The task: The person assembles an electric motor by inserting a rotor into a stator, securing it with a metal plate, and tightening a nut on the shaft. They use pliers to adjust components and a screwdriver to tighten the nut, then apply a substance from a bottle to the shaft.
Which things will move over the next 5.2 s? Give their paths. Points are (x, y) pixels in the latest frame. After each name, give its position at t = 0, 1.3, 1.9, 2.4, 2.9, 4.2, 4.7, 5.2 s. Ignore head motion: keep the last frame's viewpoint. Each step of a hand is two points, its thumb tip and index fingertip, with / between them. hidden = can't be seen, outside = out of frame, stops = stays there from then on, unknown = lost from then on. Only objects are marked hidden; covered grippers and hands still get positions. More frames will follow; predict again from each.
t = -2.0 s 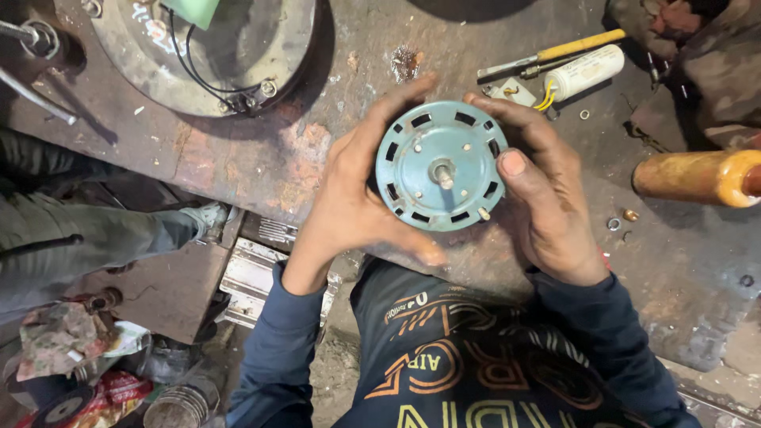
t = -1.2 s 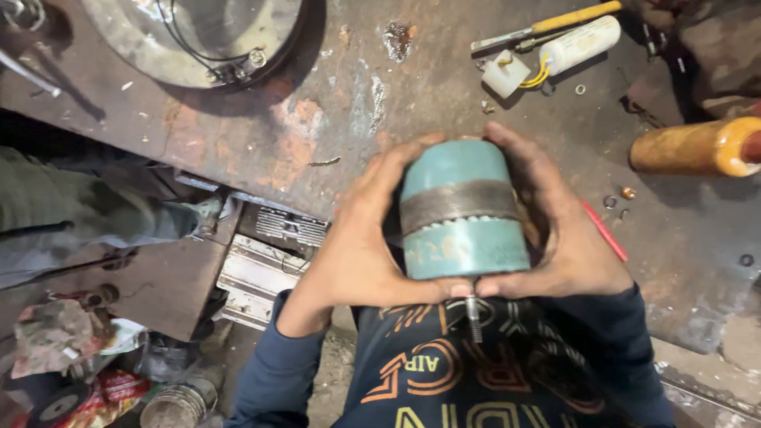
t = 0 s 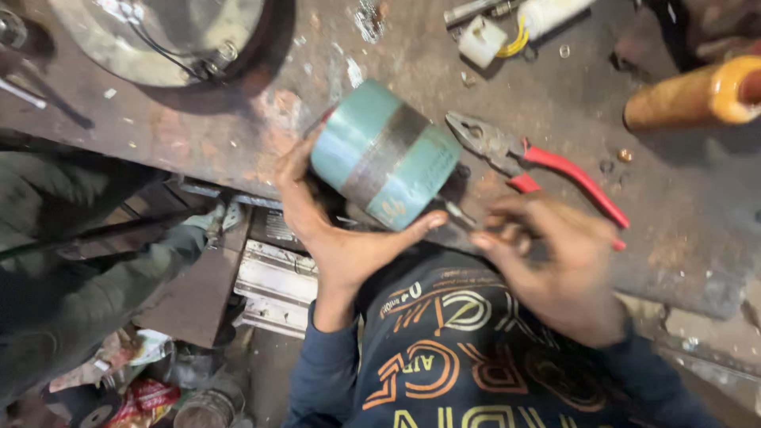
teal vented motor end cover: (416, 178) (418, 173) (428, 178) (438, 180) (439, 184) (436, 171) (443, 174) (450, 168)
copper-wound stator in teal housing: (363, 140) (367, 129) (379, 132) (387, 135) (392, 138) (385, 128) (391, 128) (394, 125)
metal rotor with shaft: (455, 214) (447, 204) (460, 212) (464, 213) (463, 219) (460, 199) (471, 205) hidden
left hand: (443, 209)/(321, 130) (442, 216)/(324, 132) (444, 217)/(327, 137) (439, 213)/(335, 141) (437, 218)/(342, 140) (436, 211)/(336, 135) (441, 214)/(339, 130) (445, 205)/(335, 120)
right hand: (471, 227)/(488, 199) (465, 221)/(456, 240) (474, 228)/(479, 225) (475, 225)/(467, 253) (476, 239)/(472, 269) (480, 209)/(471, 246) (468, 181)/(463, 215) (472, 176)/(493, 206)

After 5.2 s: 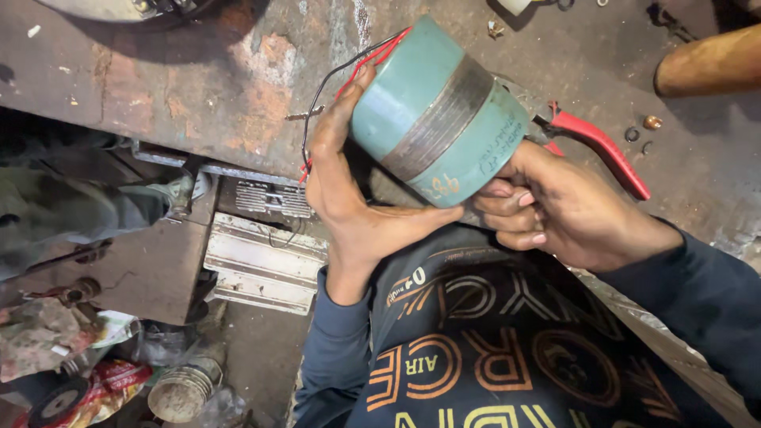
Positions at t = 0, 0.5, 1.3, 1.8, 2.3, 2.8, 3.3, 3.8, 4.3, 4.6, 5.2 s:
teal vented motor end cover: (476, 149) (479, 145) (471, 145) (460, 139) (473, 134) (465, 133) (469, 118) (394, 79) outside outside outside
copper-wound stator in teal housing: (416, 97) (424, 91) (412, 92) (388, 95) (394, 98) (406, 126) (395, 112) (323, 114) (297, 99) (283, 115) (285, 70)
metal rotor with shaft: hidden hidden hidden (492, 168) (504, 165) (508, 150) (513, 132) (449, 83) (233, 63) outside (489, 37)
left hand: (468, 191)/(349, 90) (468, 183)/(345, 83) (466, 191)/(341, 84) (465, 182)/(334, 95) (470, 208)/(337, 95) (395, 150)/(497, 3) (381, 174)/(447, 34) (393, 162)/(324, 8) (366, 116)/outside (379, 125)/(194, 20) (420, 139)/(368, 106)
right hand: (495, 158)/(519, 191) (495, 172)/(524, 190) (494, 163)/(514, 191) (515, 185)/(515, 186) (524, 176)/(502, 194) (404, 184)/(492, 15) (426, 187)/(474, 22) (406, 174)/outside (372, 108)/outside unknown

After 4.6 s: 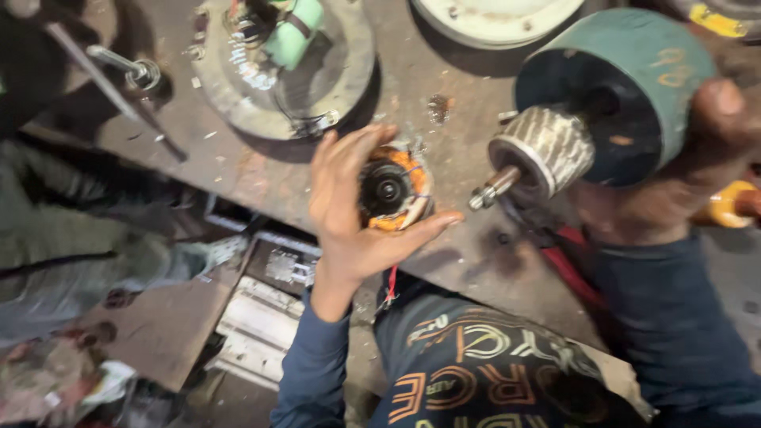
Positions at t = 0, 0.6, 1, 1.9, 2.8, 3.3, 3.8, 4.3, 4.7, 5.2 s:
teal vented motor end cover: (618, 95) (605, 134) (647, 256) (613, 163) (641, 202) stops
copper-wound stator in teal housing: (390, 188) (401, 165) stops
metal rotor with shaft: (541, 152) (539, 180) (578, 278) (477, 268) (515, 337) (510, 332) (534, 333) (537, 335) (534, 332) (536, 329)
small dark washer: (615, 256) (615, 256) (615, 256) (615, 256) (615, 256) (621, 280) (628, 305) (628, 315) (620, 314) (626, 322)
left hand: (456, 211)/(379, 130) (491, 227)/(473, 201) (611, 319)/(585, 236) (518, 283)/(502, 260) (550, 358)/(533, 314) (550, 348)/(529, 314) (574, 352)/(551, 313) (575, 354)/(555, 315) stops
right hand: (710, 103)/(622, 52) (687, 149)/(610, 126) (618, 156)/(597, 129) (541, 180)/(625, 138) (554, 354)/(556, 335) (631, 270)/(639, 258) (653, 321)/(653, 310) (647, 326)/(651, 320) (656, 304)/(656, 293) (646, 332)/(663, 327)

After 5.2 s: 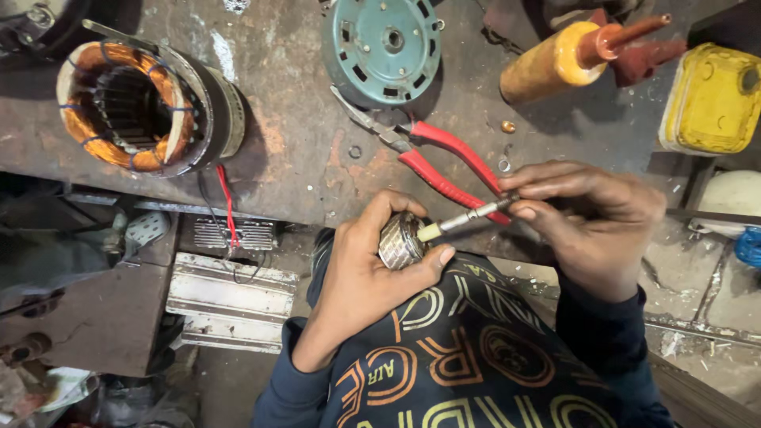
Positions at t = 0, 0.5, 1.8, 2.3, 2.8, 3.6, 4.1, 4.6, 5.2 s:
metal rotor with shaft: (404, 240) (405, 239) (411, 247) (398, 237) (411, 229) (396, 229) (395, 227) (422, 242) (347, 263)
small dark washer: (509, 200) hidden hidden hidden hidden hidden hidden hidden (552, 194)
left hand: (447, 254)/(420, 222) (446, 259)/(423, 225) (450, 264)/(431, 234) (440, 245)/(427, 227) (447, 245)/(434, 204) (444, 246)/(422, 203) (455, 253)/(408, 195) (467, 263)/(426, 219) (390, 286)/(360, 234)
right hand: (519, 203)/(533, 191) (507, 222)/(553, 196) (501, 234)/(492, 220) (491, 212)/(454, 203) (499, 197)/(473, 172) (465, 209)/(444, 193) (478, 201)/(470, 181) (495, 230)/(497, 215) (576, 221)/(567, 206)

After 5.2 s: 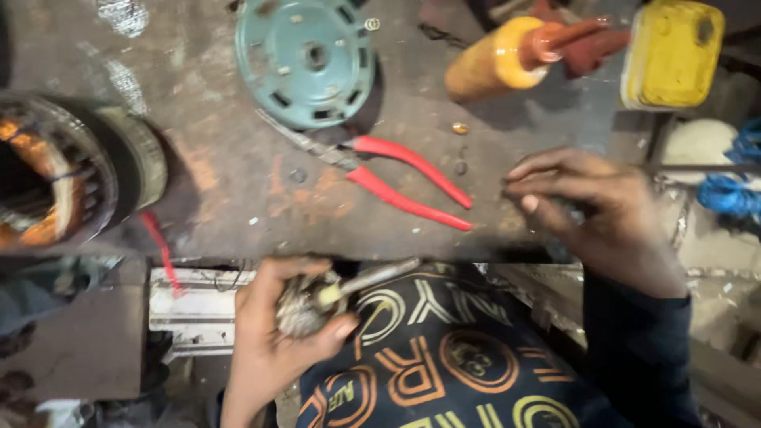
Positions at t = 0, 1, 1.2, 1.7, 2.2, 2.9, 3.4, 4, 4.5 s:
copper-wound stator in teal housing: (65, 172) (65, 172) (65, 172) (65, 172) (65, 172) (65, 172) (65, 172) (65, 172) (90, 202)
metal rotor with shaft: (307, 303) (333, 298) (366, 296) (370, 296) (382, 290) (381, 286) (366, 244) (182, 129) (5, 213)
small dark washer: (509, 190) (461, 206) (461, 206) (461, 206) (461, 206) hidden hidden hidden hidden
small dark washer: hidden (538, 206) (495, 248) hidden hidden hidden hidden hidden hidden
left hand: (355, 319)/(317, 268) (380, 321)/(351, 267) (412, 332)/(375, 266) (408, 324)/(372, 263) (416, 315)/(373, 263) (420, 330)/(380, 257) (371, 310)/(324, 243) (73, 302)/outside (111, 254)/outside
right hand: (536, 215)/(525, 202) (552, 190)/(562, 199) (496, 252)/(516, 239) (472, 263)/(481, 248) (440, 273)/(439, 249) (437, 282)/(441, 247) (436, 205)/(422, 188) outside outside

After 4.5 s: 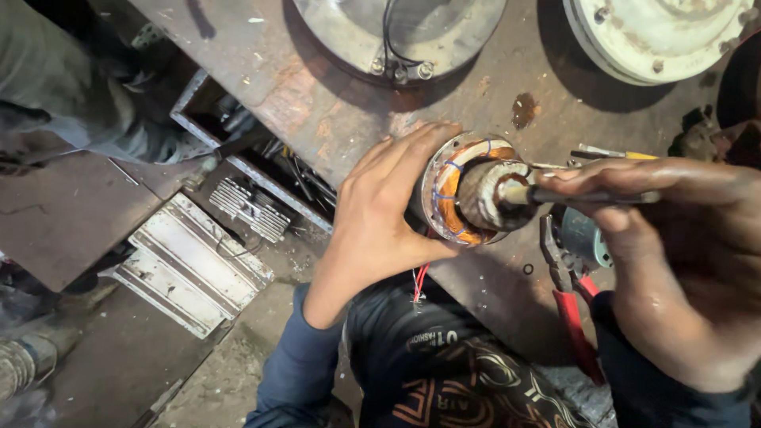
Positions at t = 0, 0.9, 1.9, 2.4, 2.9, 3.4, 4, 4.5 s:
teal vented motor end cover: (585, 238) (585, 238) (585, 238) (585, 238) (585, 238) (699, 267) (586, 245) (563, 244)
copper-wound stator in teal housing: (464, 190) (471, 188) (502, 211) (509, 215) (516, 212) (522, 205) (504, 248) (490, 284)
metal rotor with shaft: (499, 195) (480, 186) (529, 215) (532, 217) (532, 217) (541, 215) (583, 248) (552, 246)
left hand: (465, 244)/(451, 126) (473, 234)/(456, 127) (511, 267)/(512, 154) (508, 265)/(512, 156) (524, 270)/(517, 150) (533, 233)/(548, 202) (529, 260)/(546, 212) (572, 328)/(590, 200)
right hand: (613, 211)/(621, 191) (538, 210)/(530, 188) (569, 250)/(596, 221) (582, 268)/(621, 237) (570, 243)/(660, 161) (625, 321)/outside (524, 316)/(613, 201) (568, 239)/(570, 205)

